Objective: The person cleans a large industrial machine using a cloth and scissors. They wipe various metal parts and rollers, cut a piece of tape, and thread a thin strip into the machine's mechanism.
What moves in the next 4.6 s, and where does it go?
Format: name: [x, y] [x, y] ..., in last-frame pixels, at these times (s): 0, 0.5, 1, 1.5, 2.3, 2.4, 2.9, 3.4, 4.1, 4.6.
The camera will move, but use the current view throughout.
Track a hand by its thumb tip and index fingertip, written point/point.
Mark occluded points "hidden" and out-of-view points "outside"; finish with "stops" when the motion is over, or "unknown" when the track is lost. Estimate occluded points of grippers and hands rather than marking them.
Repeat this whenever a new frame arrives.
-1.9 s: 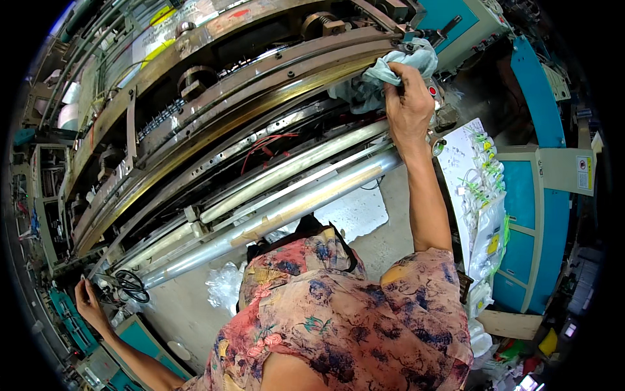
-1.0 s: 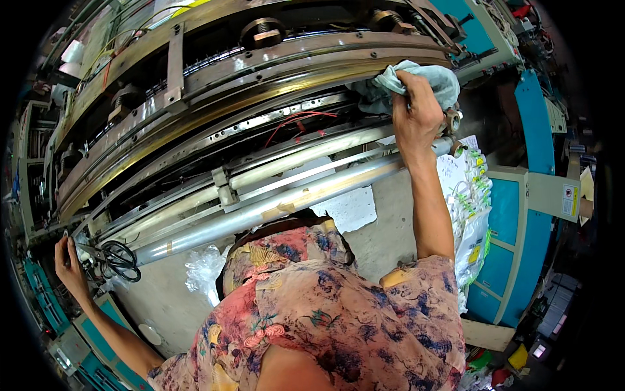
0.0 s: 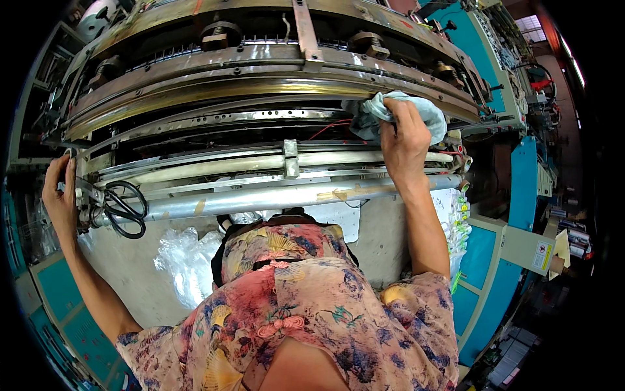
light blue cloth: [389, 115] [338, 107] [282, 109] [218, 111] [150, 126] [145, 125] [124, 133] [113, 123] [199, 112] [382, 118]
small roll of thin tape: [69, 154] [71, 148] [75, 142] [74, 143] [70, 144] [69, 144] [71, 144] [75, 138] [68, 146] [67, 145]
left hand: [68, 164]/[65, 158] [72, 160]/[69, 153] [77, 152]/[72, 144] [78, 150]/[73, 143] [75, 149]/[68, 143] [74, 150]/[68, 144] [75, 145]/[69, 146] [78, 140]/[72, 142] [74, 144]/[68, 145] [67, 146]/[63, 148]
right hand: [388, 120]/[386, 103] [339, 115]/[330, 96] [285, 109]/[273, 93] [219, 113]/[205, 99] [149, 125]/[133, 118] [143, 126]/[129, 119] [122, 129]/[110, 123] [98, 136]/[90, 135] [202, 116]/[191, 111] [401, 123]/[400, 107]

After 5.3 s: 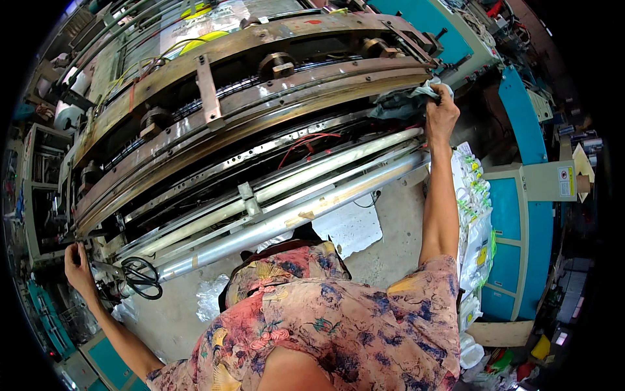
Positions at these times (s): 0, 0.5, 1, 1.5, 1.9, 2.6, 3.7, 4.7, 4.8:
light blue cloth: [410, 100] [213, 169] [130, 202] [122, 216] [234, 197] [214, 212] stops
small roll of thin tape: [76, 245] [82, 238] [87, 239] [84, 239] [85, 237] [79, 230] [80, 228] [105, 267] [110, 270]
left hand: [78, 244]/[77, 247] [85, 239]/[81, 241] [89, 238]/[86, 241] [89, 244]/[81, 236] [90, 243]/[83, 236] [91, 241]/[84, 235] [91, 240]/[84, 234] [115, 276]/[106, 269] [120, 281]/[110, 271]
right hand: [431, 98]/[431, 85] [200, 178]/[185, 176] [101, 233]/[94, 235] [114, 231]/[97, 231] [284, 228]/[267, 192] [165, 278]/[137, 250] [117, 284]/[131, 255] [138, 273]/[129, 264] [134, 277]/[122, 263]

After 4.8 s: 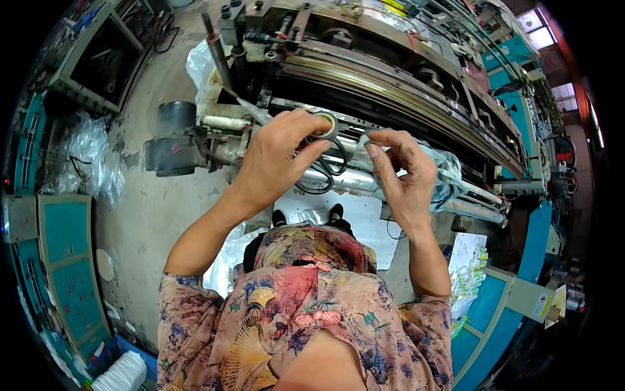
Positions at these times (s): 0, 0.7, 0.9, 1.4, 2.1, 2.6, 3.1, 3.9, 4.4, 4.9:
small roll of thin tape: [323, 125] [346, 145] [301, 116] [267, 68] [281, 63] [278, 63] [280, 63] [275, 66] [269, 67] [303, 69]
left hand: [322, 145]/[324, 126] [344, 168]/[351, 121] [291, 133]/[299, 98] [262, 74]/[267, 58] [284, 69]/[278, 56] [282, 71]/[275, 59] [284, 70]/[276, 58] [278, 74]/[271, 61] [269, 76]/[267, 61] [300, 77]/[304, 66]
right hand: [365, 155]/[374, 134] [465, 169]/[466, 168] [514, 189]/[511, 189] [521, 190]/[520, 189] [517, 181]/[518, 180] [516, 179]/[516, 177] [517, 178]/[518, 177] [518, 181]/[520, 180] [525, 184]/[526, 180] [422, 189]/[434, 165]

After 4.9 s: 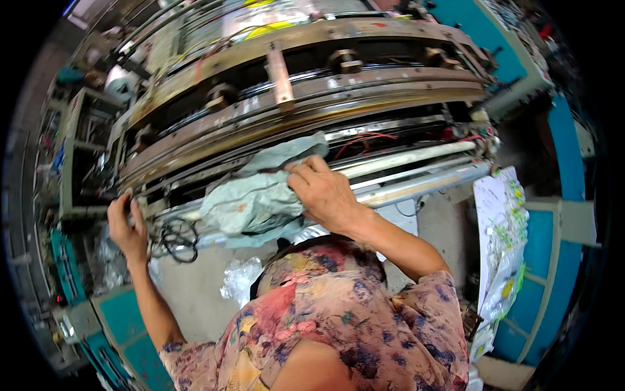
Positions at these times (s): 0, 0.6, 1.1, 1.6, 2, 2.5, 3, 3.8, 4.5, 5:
light blue cloth: [259, 197] [476, 124] [468, 114] [469, 111] [466, 115] [457, 116] [434, 119] [374, 128] [329, 142] [408, 120]
right hand: [299, 209]/[292, 177] [497, 123]/[506, 121] [488, 105]/[495, 99] [488, 102]/[490, 97] [480, 98]/[482, 95] [468, 98]/[470, 94] [445, 100]/[448, 96] [384, 107]/[386, 105] [344, 115]/[346, 107] [446, 115]/[451, 94]

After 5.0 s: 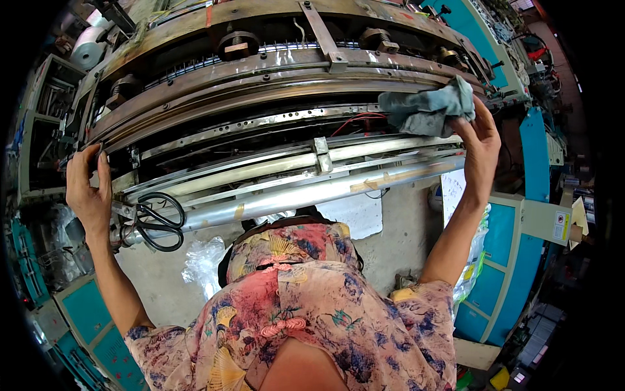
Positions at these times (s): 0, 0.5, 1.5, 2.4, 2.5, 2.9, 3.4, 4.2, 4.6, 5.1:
light blue cloth: [430, 109] [409, 102] [323, 106] [235, 118] [227, 121] [187, 132] [141, 151] [118, 173] [142, 154] [332, 111]
small roll of thin tape: [100, 149] [98, 153] [100, 154] [93, 160] [91, 162] [85, 168] [86, 166] [83, 166] [81, 167] [75, 172]
left hand: [100, 155]/[96, 148] [99, 159]/[95, 152] [103, 159]/[97, 151] [98, 164]/[87, 148] [96, 166]/[85, 150] [92, 169]/[77, 156] [92, 163]/[74, 150] [91, 163]/[75, 152] [88, 165]/[73, 151] [83, 170]/[66, 152]
right hand: [463, 113]/[467, 96] [428, 100]/[429, 81] [350, 94]/[339, 83] [256, 104]/[236, 92] [246, 107]/[226, 95] [203, 115]/[182, 106] [148, 135]/[131, 127] [101, 155]/[97, 148] [138, 135]/[131, 133] [365, 95]/[356, 90]

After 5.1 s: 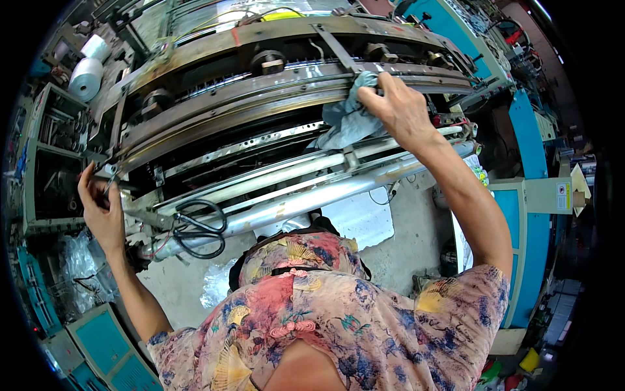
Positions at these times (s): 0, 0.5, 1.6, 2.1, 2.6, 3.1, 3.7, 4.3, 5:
light blue cloth: [352, 115] [434, 111] [389, 103] [244, 132] [166, 162] [176, 158] [167, 175] [157, 178] [269, 178]
small roll of thin tape: [102, 184] [91, 194] [99, 180] [110, 182] [115, 182] [112, 179] [115, 176] [111, 174] [111, 171]
left hand: [110, 183]/[91, 164] [98, 188]/[77, 170] [105, 187]/[84, 165] [119, 181]/[94, 157] [123, 182]/[94, 155] [118, 177]/[92, 151] [121, 177]/[96, 151] [113, 174]/[93, 146] [115, 171]/[96, 150]
right hand: [376, 99]/[370, 96] [461, 100]/[457, 94] [399, 106]/[404, 95] [248, 130]/[238, 117] [154, 156]/[144, 152] [178, 150]/[166, 138] [149, 156]/[136, 150] [130, 159]/[123, 158] [311, 164]/[316, 140]

